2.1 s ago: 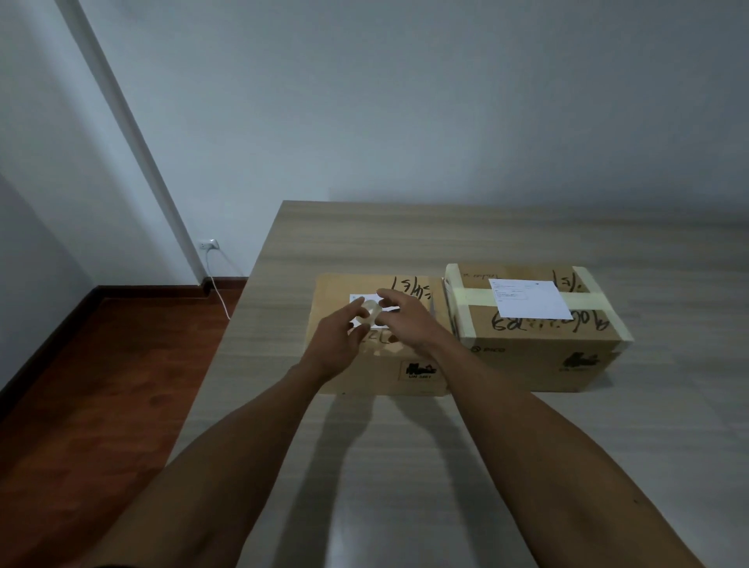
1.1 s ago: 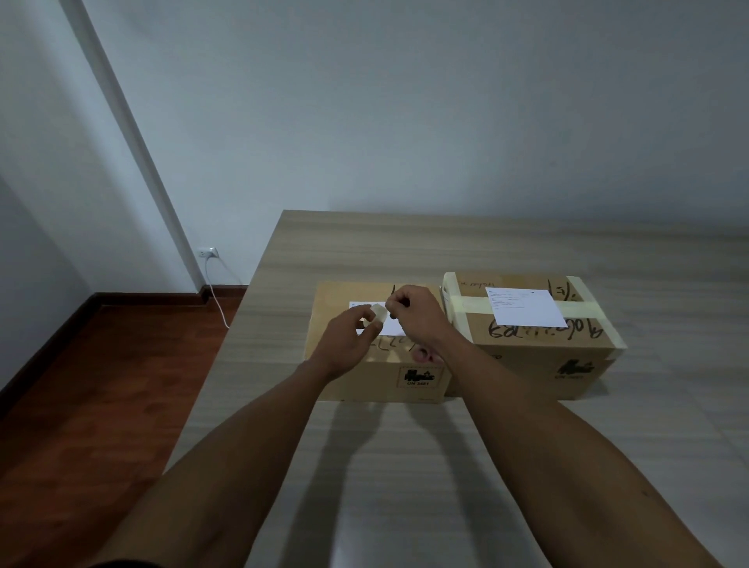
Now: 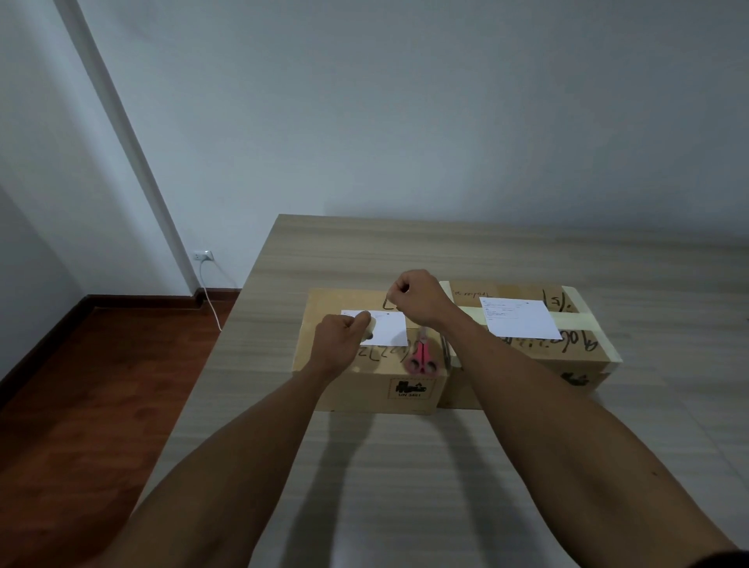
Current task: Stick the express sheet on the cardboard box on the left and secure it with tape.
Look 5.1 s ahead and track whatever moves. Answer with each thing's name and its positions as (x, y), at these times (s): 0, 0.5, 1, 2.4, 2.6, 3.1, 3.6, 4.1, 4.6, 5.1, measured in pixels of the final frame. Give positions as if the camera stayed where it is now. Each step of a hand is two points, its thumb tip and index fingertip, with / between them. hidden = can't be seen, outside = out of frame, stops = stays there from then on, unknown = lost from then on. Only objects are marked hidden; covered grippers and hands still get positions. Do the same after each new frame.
small roll of clear tape: (366, 324) (370, 329) (382, 333) (376, 338) (376, 340) (359, 337) (353, 328) (347, 321) (349, 321) (367, 320)
pink-handled scissors: (421, 353) (421, 353) (421, 353) (425, 352) (422, 345) (422, 325) (409, 282) (398, 281) (410, 316) (416, 314)
left hand: (364, 313)/(366, 344) (376, 334)/(366, 338) (394, 339)/(389, 304) (386, 336)/(379, 303) (390, 339)/(383, 308) (368, 339)/(361, 304) (360, 320)/(353, 285) (355, 315)/(351, 280) (354, 316)/(361, 282) (369, 327)/(388, 294)
right hand: (395, 292)/(401, 303) (404, 293)/(409, 304) (397, 292)/(398, 298) (422, 342)/(424, 341) (416, 369)/(422, 359) (407, 345)/(420, 341) (393, 298)/(401, 302) (396, 306)/(408, 311) (417, 336)/(419, 340) (420, 336)/(423, 339)

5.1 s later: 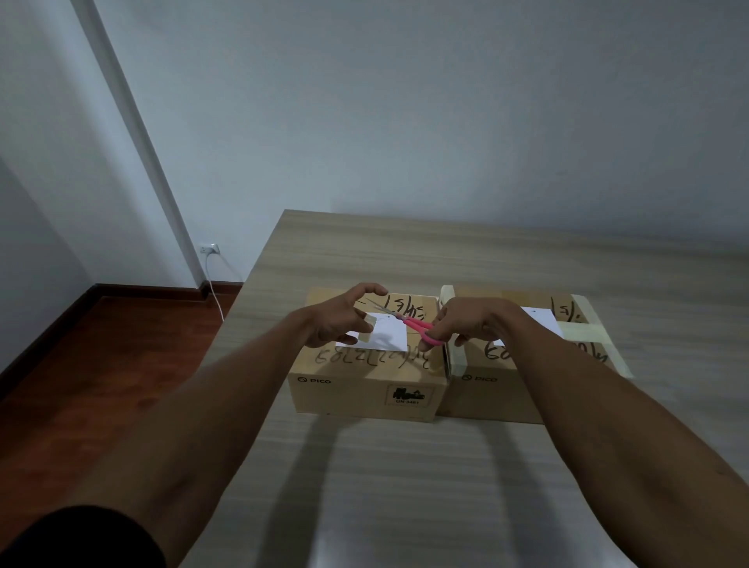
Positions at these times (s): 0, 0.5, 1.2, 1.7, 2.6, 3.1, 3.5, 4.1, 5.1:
small roll of clear tape: (365, 324) (361, 330) (324, 346) hidden hidden hidden hidden hidden (315, 350)
pink-handled scissors: (412, 323) (419, 317) (404, 342) (405, 344) (424, 353) stops
strip of clear tape: hidden hidden hidden hidden (357, 279) (362, 276) (376, 297) (385, 298) (401, 344)
left hand: (366, 332)/(387, 297) (365, 338)/(370, 289) (328, 357)/(326, 302) (330, 358)/(322, 303) (348, 305)/(363, 273) (354, 303)/(367, 266) (347, 327)/(347, 277) (382, 288)/(372, 294) (391, 336)/(392, 347)
right hand: (418, 343)/(423, 346) (411, 338)/(428, 339) (408, 342)/(415, 351) (403, 345)/(410, 349) (372, 292)/(365, 274) (362, 282)/(361, 287) (375, 292)/(378, 296) (391, 308)/(391, 312) (408, 346)/(416, 337)

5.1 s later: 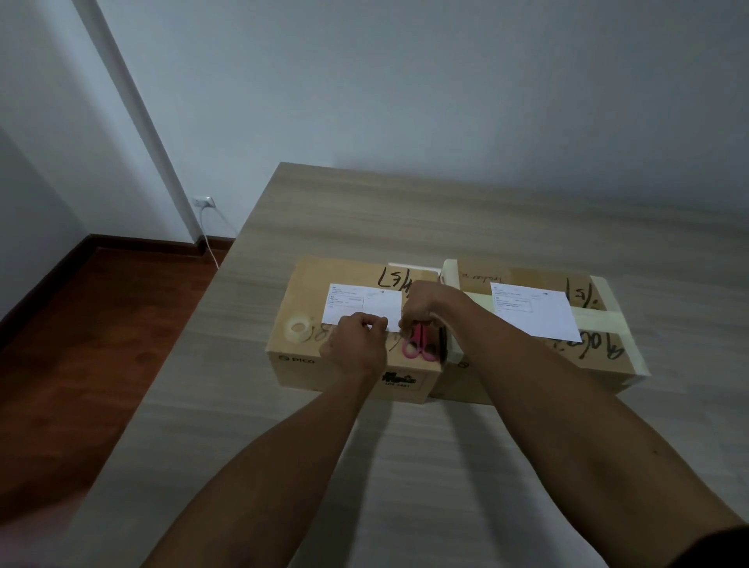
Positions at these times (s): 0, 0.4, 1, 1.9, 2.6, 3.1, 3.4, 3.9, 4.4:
small roll of clear tape: (297, 328) (297, 328) (297, 328) (297, 328) (295, 338) (298, 320) (313, 297) stops
left hand: (382, 317)/(383, 329) (381, 325)/(379, 331) (380, 328)/(378, 333) (378, 327)/(361, 335) (314, 342)/(298, 330) (301, 318)/(300, 311) (310, 308)/(312, 297) (320, 287)/(310, 306) (318, 290)/(300, 316)
right hand: (401, 329)/(410, 319) (402, 335)/(408, 321) (403, 332)/(405, 318) (400, 337)/(412, 308) (355, 315)/(360, 314) (331, 310)/(326, 282) (327, 291)/(327, 286) (345, 273)/(353, 287) (356, 262)/(367, 274)

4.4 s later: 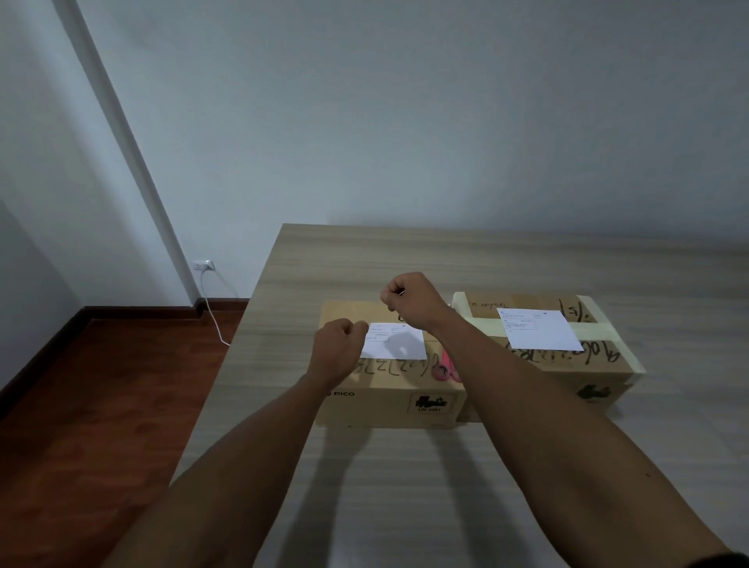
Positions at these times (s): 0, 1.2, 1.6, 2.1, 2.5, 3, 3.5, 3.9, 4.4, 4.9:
small roll of clear tape: (356, 331) (389, 336) (391, 338) (399, 351) (389, 355) (370, 351) (372, 344) stops
pink-handled scissors: (446, 363) (446, 363) (446, 363) (446, 363) (446, 349) (424, 327) (423, 301) (423, 317) (419, 333) (421, 329)
left hand: (362, 323)/(346, 348) (402, 338)/(392, 303) (401, 344)/(397, 303) (407, 354)/(402, 316) (398, 357)/(393, 322) (380, 353)/(374, 317) (380, 337)/(376, 303) (373, 331)/(368, 298) (372, 335)/(373, 303) (373, 335)/(373, 302)
right hand: (389, 297)/(399, 307) (398, 294)/(397, 298) (395, 293)/(392, 286) (449, 342)/(449, 342) (441, 369)/(450, 364) (414, 339)/(413, 339) (409, 313)/(411, 320) (432, 339)/(442, 343) (433, 346)/(433, 351) (434, 343)/(435, 349)

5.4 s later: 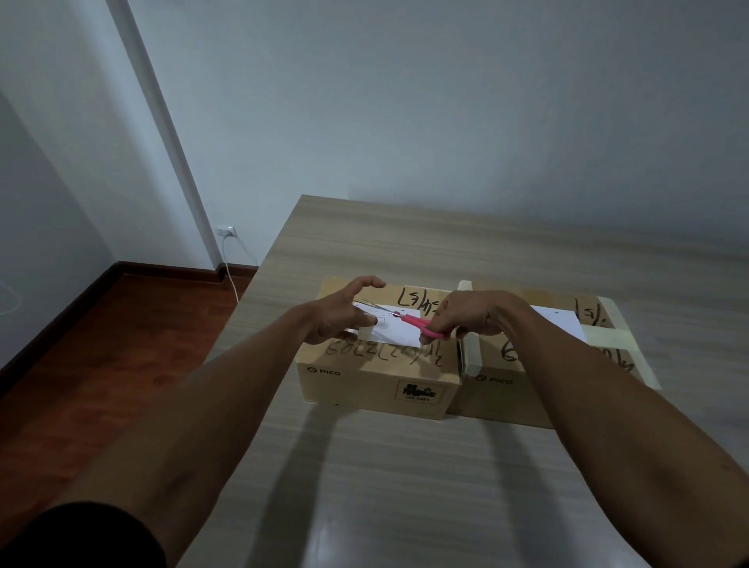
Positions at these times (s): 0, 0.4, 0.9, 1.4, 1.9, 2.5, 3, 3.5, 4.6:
small roll of clear tape: (363, 324) (352, 325) (328, 342) (323, 340) stops
pink-handled scissors: (408, 320) (415, 320) (429, 328) (435, 367) (437, 350) stops
strip of clear tape: hidden hidden hidden hidden (358, 259) (381, 264) (384, 271) (383, 281) (372, 298)
left hand: (374, 324)/(385, 289) (359, 327)/(370, 282) (336, 348)/(333, 284) (344, 308)/(349, 279) (348, 282)/(363, 259) (345, 304)/(373, 265) (353, 306)/(382, 266) (381, 288)/(382, 284) (364, 311)/(366, 307)
right hand: (424, 336)/(425, 341) (415, 337)/(429, 337) (435, 347)/(428, 352) (434, 354)/(427, 351) (409, 271)/(401, 272) (390, 259)/(385, 259) (385, 266)/(388, 268) (384, 276)/(384, 273) (381, 293)/(379, 291)

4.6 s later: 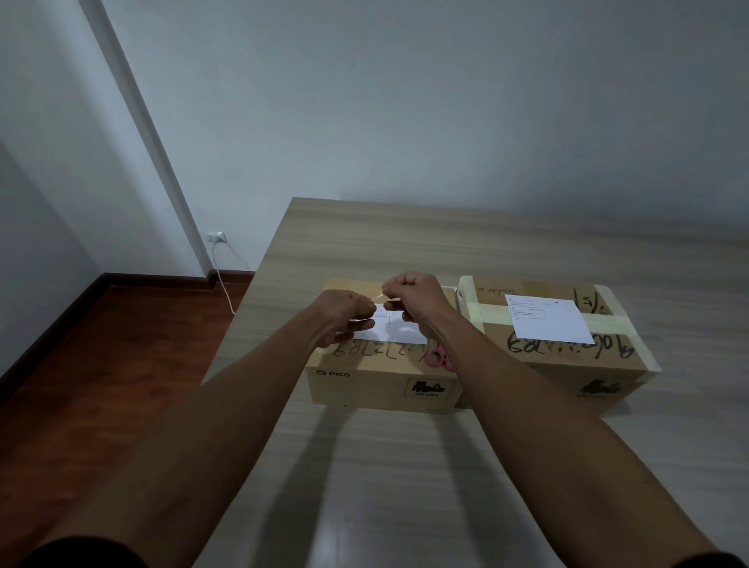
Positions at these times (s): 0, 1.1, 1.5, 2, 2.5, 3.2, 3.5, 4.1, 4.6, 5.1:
small roll of clear tape: (326, 342) (326, 342) (326, 342) (326, 342) (326, 342) (326, 342) (326, 342) (329, 343) (395, 360) (484, 436)
pink-handled scissors: (439, 354) (439, 354) (439, 354) (439, 354) (439, 354) (439, 354) (439, 354) (440, 330) (448, 363) (518, 437)
strip of clear tape: (379, 299) (361, 332) (361, 338) (361, 339) (361, 340) hidden hidden hidden hidden hidden
left hand: (372, 312)/(373, 308) (350, 328)/(345, 329) (350, 339)/(339, 333) (356, 342)/(342, 333) (357, 342)/(337, 321) (350, 342)/(336, 322) (346, 320)/(342, 312) (336, 351)/(325, 320) (403, 377)/(391, 345) (488, 453)/(477, 424)
right hand: (387, 293)/(385, 291) (371, 332)/(370, 328) (377, 346)/(375, 344) (366, 343)/(376, 341) (371, 337)/(386, 333) (377, 344)/(387, 346) (391, 327)/(400, 332) (435, 341)/(443, 341) (437, 373)/(445, 375) (518, 458)/(526, 451)

